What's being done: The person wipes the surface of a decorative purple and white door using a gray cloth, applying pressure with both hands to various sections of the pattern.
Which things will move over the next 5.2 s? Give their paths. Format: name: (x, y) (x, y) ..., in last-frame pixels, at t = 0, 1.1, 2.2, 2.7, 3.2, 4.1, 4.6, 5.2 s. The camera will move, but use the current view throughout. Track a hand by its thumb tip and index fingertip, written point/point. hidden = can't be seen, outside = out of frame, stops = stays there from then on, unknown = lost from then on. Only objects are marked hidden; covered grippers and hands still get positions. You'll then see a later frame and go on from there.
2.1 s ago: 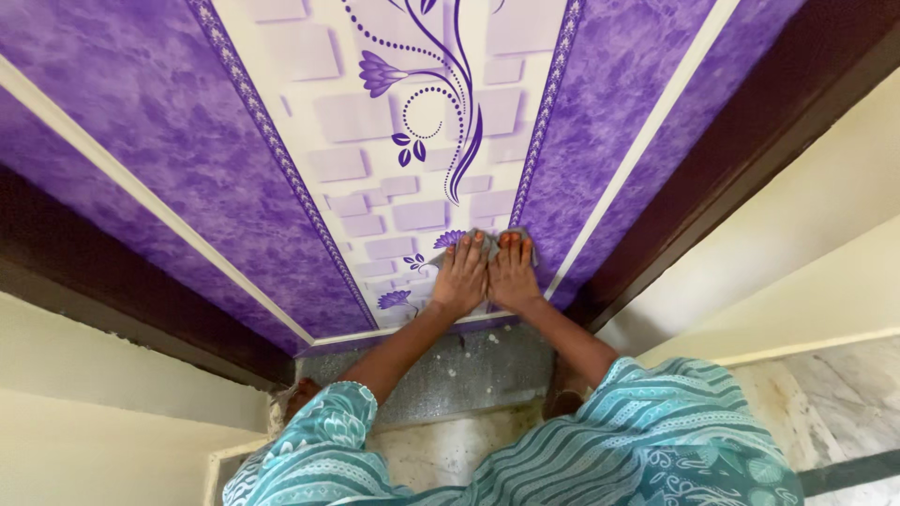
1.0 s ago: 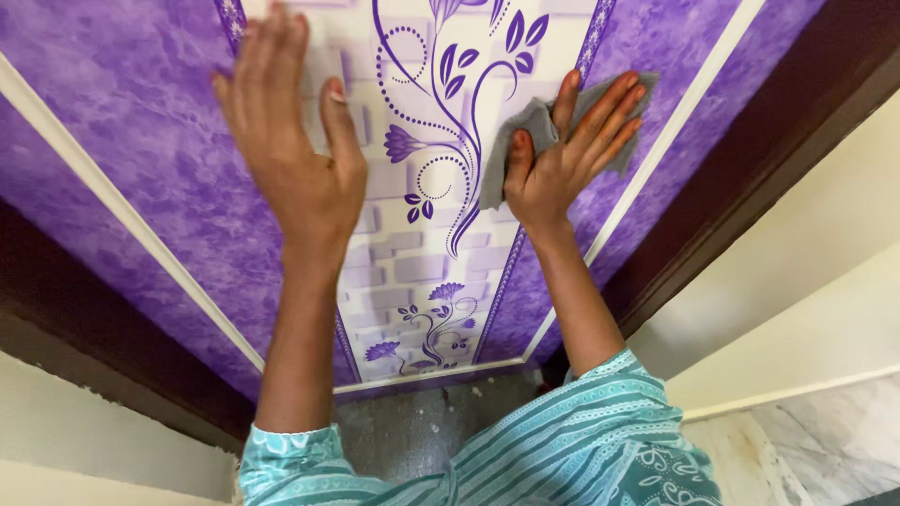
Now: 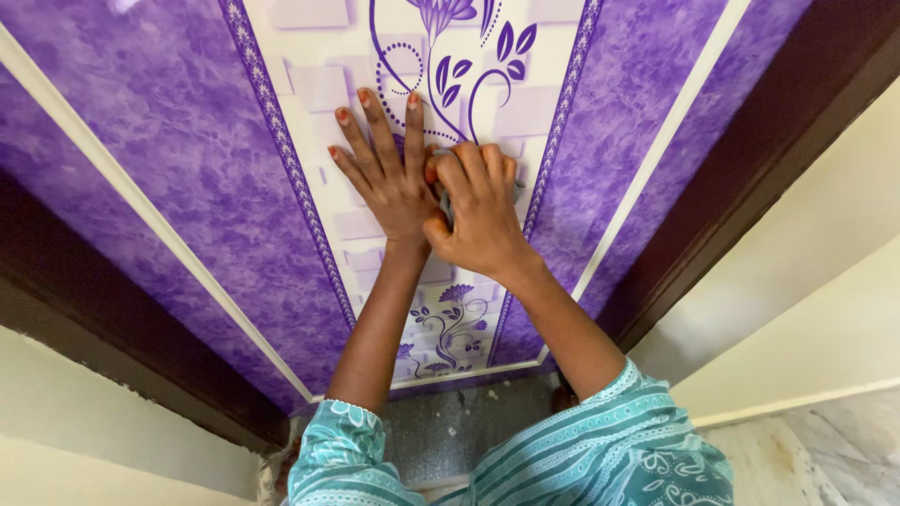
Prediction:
gray cloth: (467, 194) (460, 201) (462, 226) (463, 206) (457, 212) (455, 213) (461, 217) (465, 214)
left hand: (424, 134)/(411, 97) (437, 139)/(416, 98) (437, 142)/(418, 99) (433, 146)/(413, 100) (437, 145)/(416, 97) (442, 149)/(421, 105) (435, 144)/(417, 102) (447, 152)/(425, 108)
right hand: (440, 215)/(436, 178) (445, 218)/(440, 173) (434, 190)/(445, 177) (439, 225)/(443, 181) (435, 201)/(443, 179) (430, 184)/(447, 181) (418, 236)/(445, 188) (425, 193)/(449, 189)

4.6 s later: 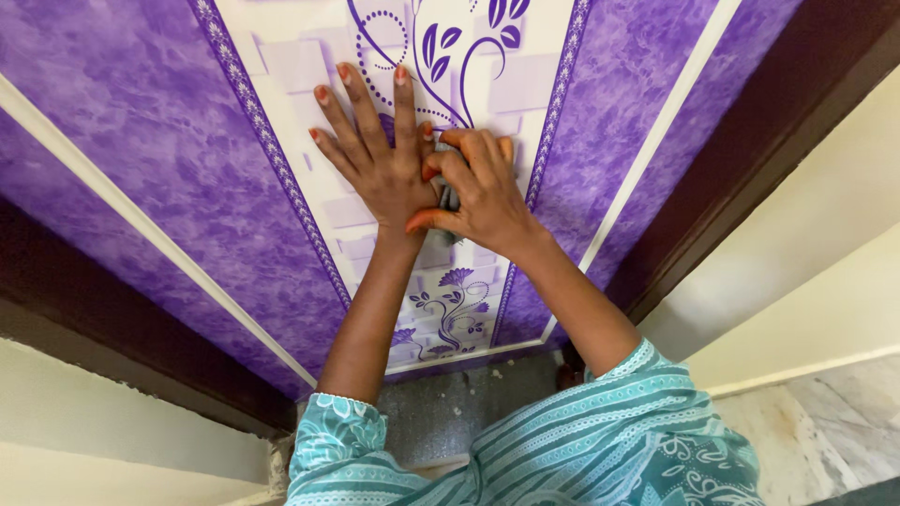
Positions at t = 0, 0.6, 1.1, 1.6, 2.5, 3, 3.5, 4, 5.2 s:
gray cloth: (454, 200) (458, 197) (462, 195) (456, 210) (634, 119) (493, 162) (625, 96) (681, 110) (548, 246)
left hand: (422, 119)/(399, 71) (435, 127)/(409, 77) (429, 128)/(407, 78) (428, 132)/(404, 82) (425, 122)/(404, 78) (415, 121)/(390, 74) (424, 126)/(403, 81) (428, 117)/(405, 72) (448, 239)/(431, 197)
right hand: (408, 223)/(435, 168) (413, 175)/(440, 168) (414, 229)/(437, 175) (423, 192)/(434, 176) (617, 106)/(673, 64) (472, 152)/(482, 103) (606, 88)/(624, 51) (668, 108)/(724, 67) (564, 227)/(597, 206)

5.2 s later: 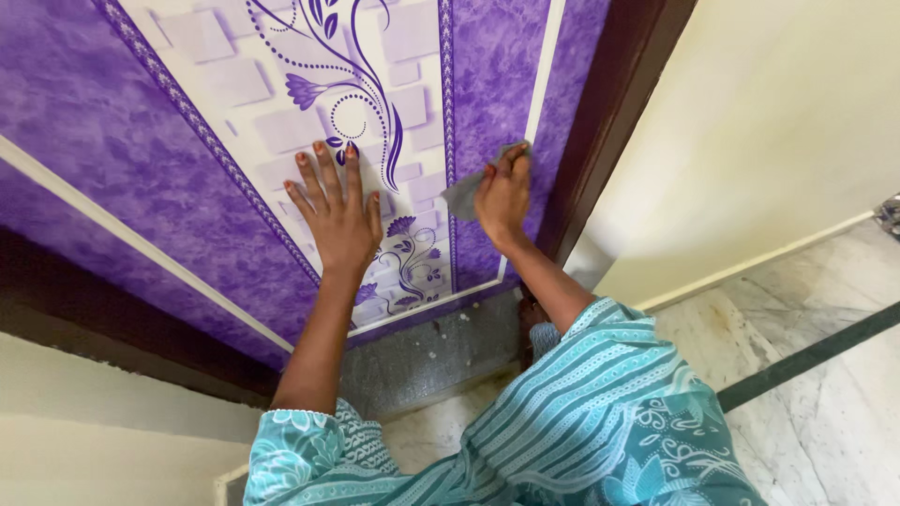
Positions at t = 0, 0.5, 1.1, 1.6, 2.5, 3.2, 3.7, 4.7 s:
gray cloth: (478, 187) (388, 220) (405, 261) (389, 227) (374, 185) (393, 242) (355, 178) (387, 254)
left hand: (374, 189)/(347, 146) (391, 203)/(371, 182) (385, 233)/(402, 227) (348, 223)/(346, 219) (376, 218)/(373, 186) (396, 279)/(392, 252) (366, 212)/(349, 178) (410, 288)/(381, 258)
right hand: (491, 166)/(519, 141) (396, 216)/(394, 174) (411, 231)/(406, 208) (442, 188)/(442, 179) (394, 201)/(390, 169) (404, 271)/(394, 241) (364, 206)/(356, 164) (404, 288)/(384, 254)

